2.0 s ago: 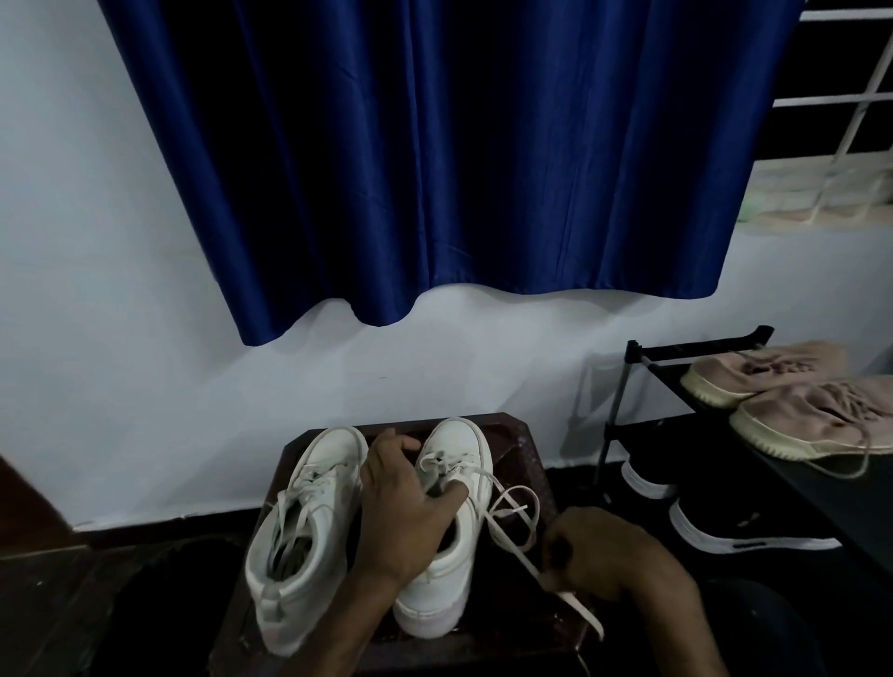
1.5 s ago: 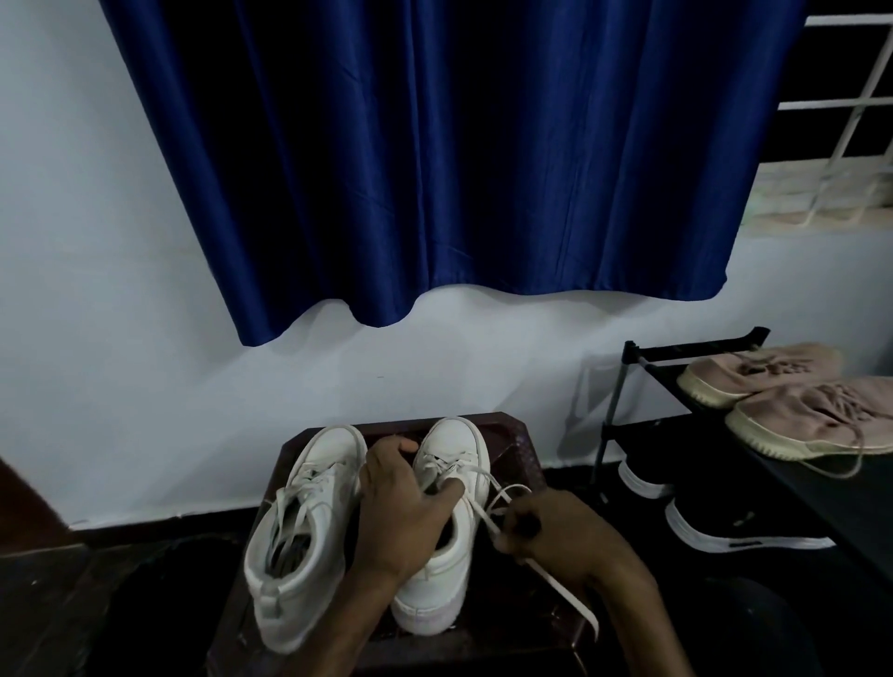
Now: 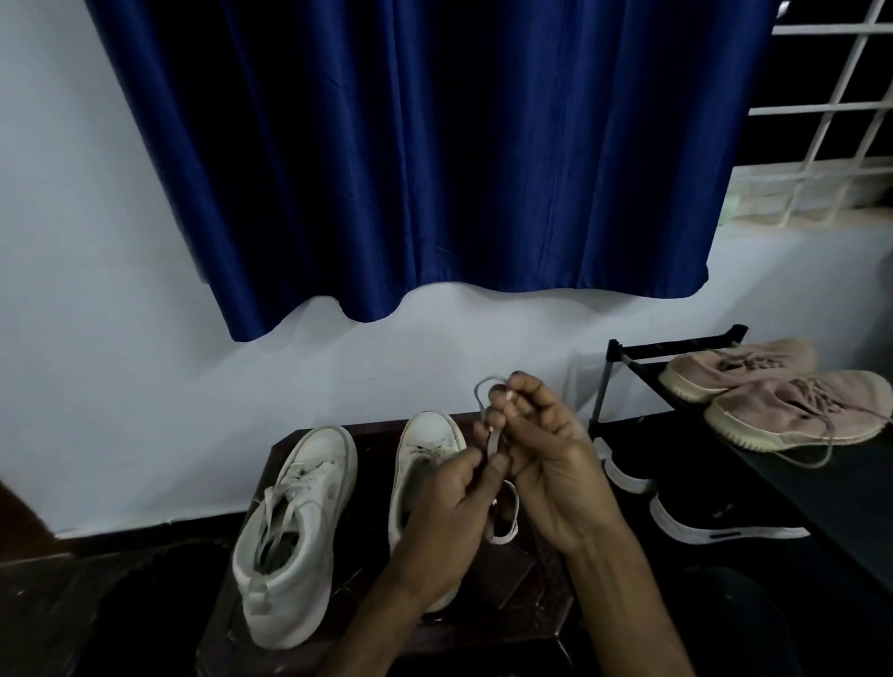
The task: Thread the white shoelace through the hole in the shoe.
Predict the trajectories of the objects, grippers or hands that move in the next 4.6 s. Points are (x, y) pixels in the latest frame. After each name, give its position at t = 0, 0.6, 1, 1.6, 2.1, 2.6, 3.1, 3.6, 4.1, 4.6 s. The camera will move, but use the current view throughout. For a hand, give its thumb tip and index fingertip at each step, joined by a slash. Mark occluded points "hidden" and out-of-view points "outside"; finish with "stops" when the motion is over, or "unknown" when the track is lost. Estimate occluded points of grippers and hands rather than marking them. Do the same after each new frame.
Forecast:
white sneaker: (423, 496) (423, 496) (423, 496) (427, 504) (415, 512) (415, 514) (435, 502) (425, 500) (403, 508) (410, 507)
white shoelace: (494, 444) (471, 496) (490, 480) (488, 469) (482, 494) (481, 496) (500, 501) (403, 449) (419, 453) (263, 411)
left hand: (509, 450)/(512, 478) (413, 456)/(433, 494) (517, 565)/(525, 571) (431, 438)/(419, 435) (392, 456)/(386, 485) (394, 454)/(397, 468) (397, 458)/(412, 467) (351, 462)/(369, 457) (419, 454)/(414, 467) (199, 377)/(193, 391)
right hand: (501, 410)/(505, 386) (499, 498)/(493, 486) (511, 443)/(515, 442) (510, 371)/(507, 359) (419, 449)/(414, 445) (413, 451)/(416, 452) (420, 451)/(418, 452) (444, 454)/(434, 434) (429, 436)/(446, 454) (434, 461)/(457, 467)

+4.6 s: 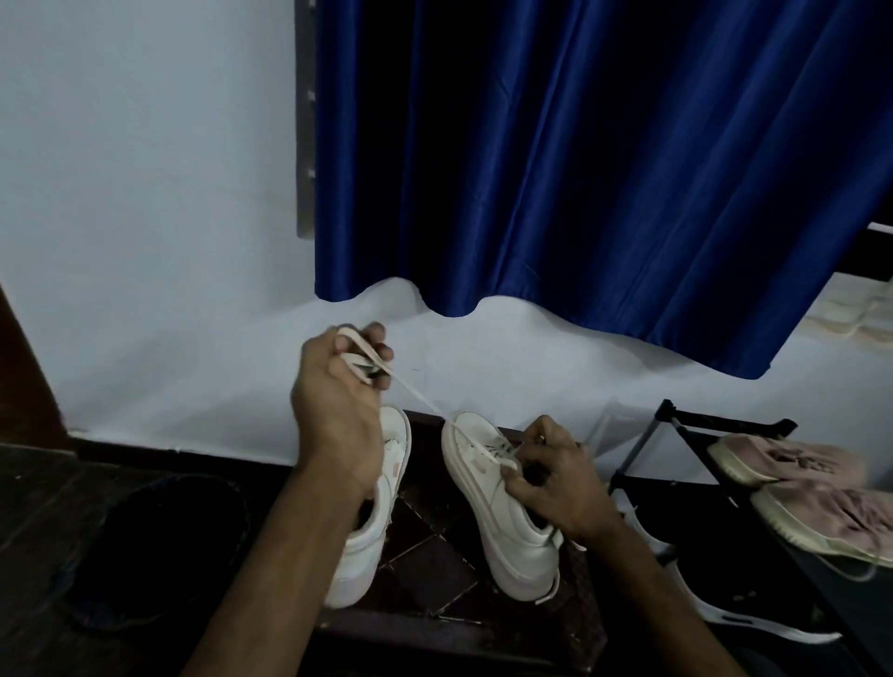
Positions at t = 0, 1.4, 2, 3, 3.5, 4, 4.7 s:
white sneaker: (502, 508) (516, 510) (529, 510) (516, 512) (510, 512) (530, 513) (525, 512)
white shoelace: (398, 380) (475, 477) (569, 521) (663, 478) (571, 508) (589, 513) (591, 506)
left hand: (346, 331)/(349, 344) (425, 555)/(445, 521) (526, 484)/(505, 452) (493, 451)/(485, 456) (481, 451)/(482, 465) (545, 462)/(517, 475) (499, 472)/(517, 466)
right hand: (501, 469)/(519, 481) (542, 444)/(518, 462) (559, 608)/(559, 568) (626, 319)/(624, 319) (528, 436)/(528, 437) (572, 419)/(561, 412) (575, 425)/(575, 424)

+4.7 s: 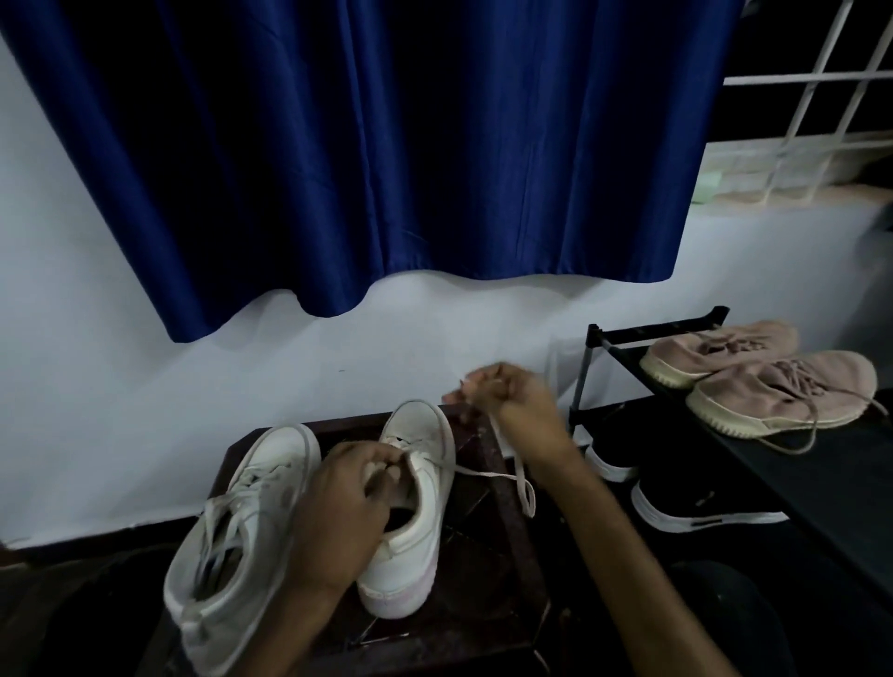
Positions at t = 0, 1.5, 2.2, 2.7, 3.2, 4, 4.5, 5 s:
white sneaker: (410, 510) (399, 520) (400, 519) (392, 520) (403, 518) (381, 533) stops
white shoelace: (500, 472) (398, 459) (337, 478) (353, 494) (77, 557) (337, 610) (353, 512) (354, 500)
left hand: (391, 468)/(407, 456) (371, 470)/(383, 463) (233, 462)/(227, 467) (341, 501)/(344, 548) outside (256, 665)/outside (363, 572)/(353, 587) (307, 386)/(345, 385)
right hand: (465, 390)/(465, 389) (382, 460)/(389, 453) (417, 492)/(412, 460) (415, 492)/(412, 453) (425, 488)/(433, 418) (312, 564)/(295, 547) (299, 440)/(302, 436) (324, 379)/(326, 376)

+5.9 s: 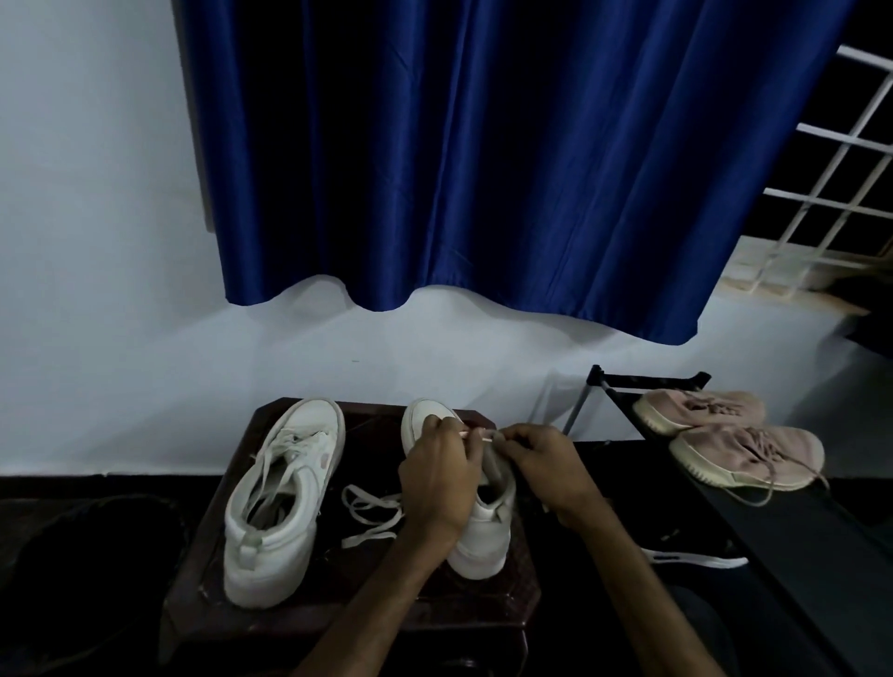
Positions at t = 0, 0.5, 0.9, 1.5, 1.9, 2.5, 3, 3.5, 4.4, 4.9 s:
white sneaker: (470, 491) (471, 493) (474, 491) (441, 497) (453, 495) (463, 490) stops
white shoelace: (380, 511) (380, 513) (383, 514) (452, 447) (488, 473) (496, 495) (489, 491) (491, 501) (478, 484) (453, 444)
left hand: (478, 419)/(460, 424) (491, 428)/(477, 430) (470, 421)/(460, 433) (472, 436)/(449, 446) (464, 453)/(451, 448) (464, 453)/(451, 449) (471, 456)/(455, 450) (469, 460)/(455, 449) (473, 464)/(457, 450) (475, 455)/(437, 434)
right hand: (495, 439)/(490, 449) (492, 440)/(487, 446) (493, 440)/(487, 443) (470, 442)/(469, 452) (518, 486)/(514, 491) (514, 510)/(522, 518) (495, 469)/(497, 482) (500, 499)/(504, 503) (484, 507)/(493, 514) (465, 455)/(471, 465)

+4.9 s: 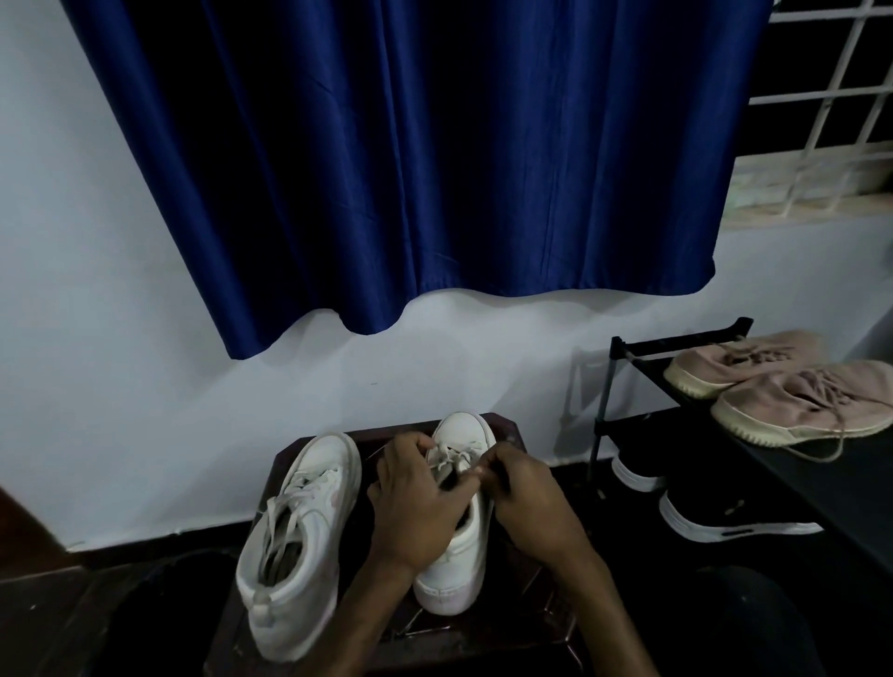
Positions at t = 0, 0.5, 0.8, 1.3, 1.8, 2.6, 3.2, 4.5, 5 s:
white sneaker: (455, 514) (452, 512) (452, 512) (453, 513) (463, 508) hidden hidden (397, 627) (397, 627)
white shoelace: (456, 459) (399, 531) (390, 527) (430, 477) (412, 460) (415, 181) (422, 125) (405, 292) (434, 310)
left hand: (479, 467)/(438, 451) (416, 504)/(402, 532) (368, 529)/(343, 553) (446, 468)/(424, 478) (397, 446)/(406, 465) outside outside (446, 91)/(455, 157) (449, 153)/(476, 217)
right hand: (471, 468)/(481, 476) (474, 458)/(487, 469) (475, 454)/(487, 458) (473, 462)/(481, 478) (470, 460)/(497, 474) outside outside (445, 6)/(420, 39) outside/(395, 8)

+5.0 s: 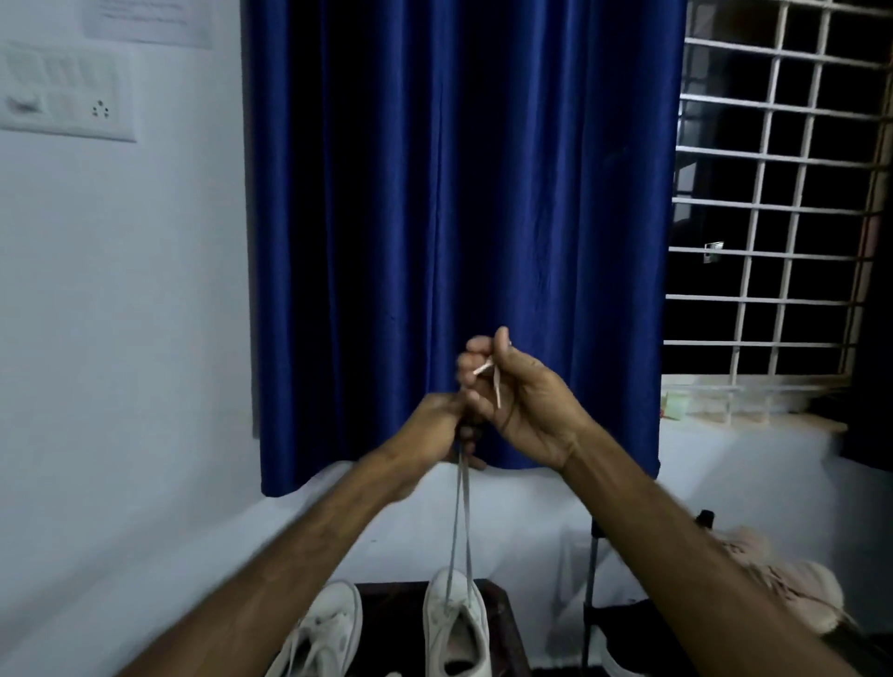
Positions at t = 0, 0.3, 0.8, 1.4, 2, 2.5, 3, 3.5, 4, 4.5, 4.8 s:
white sneaker: (456, 635) (456, 635) (456, 635) (456, 635) (456, 635) (456, 635) (456, 635) (456, 635) (456, 635) (417, 656) (428, 653)
white shoelace: (463, 475) (472, 477) (459, 513) (446, 577) (468, 611) (468, 598) (453, 594) (465, 595) (435, 592) (448, 591) (444, 635)
left hand: (476, 388)/(489, 423) (461, 480)/(468, 510) (451, 518)/(468, 540) (455, 592)/(448, 567) (463, 630)/(475, 599) (468, 602)/(466, 598) (445, 594)/(449, 595) (458, 590)/(447, 606) (444, 595)/(439, 598) (452, 640)/(427, 601) (435, 627)/(425, 627)
right hand: (495, 328)/(466, 351) (481, 425)/(476, 443) (458, 448)/(442, 475) (452, 573)/(471, 594) (450, 598)/(457, 628) (443, 566)/(457, 614) (446, 557)/(455, 591) (468, 566)/(464, 589) (441, 587)/(438, 601) (447, 585)/(454, 605) (454, 637)/(454, 639)

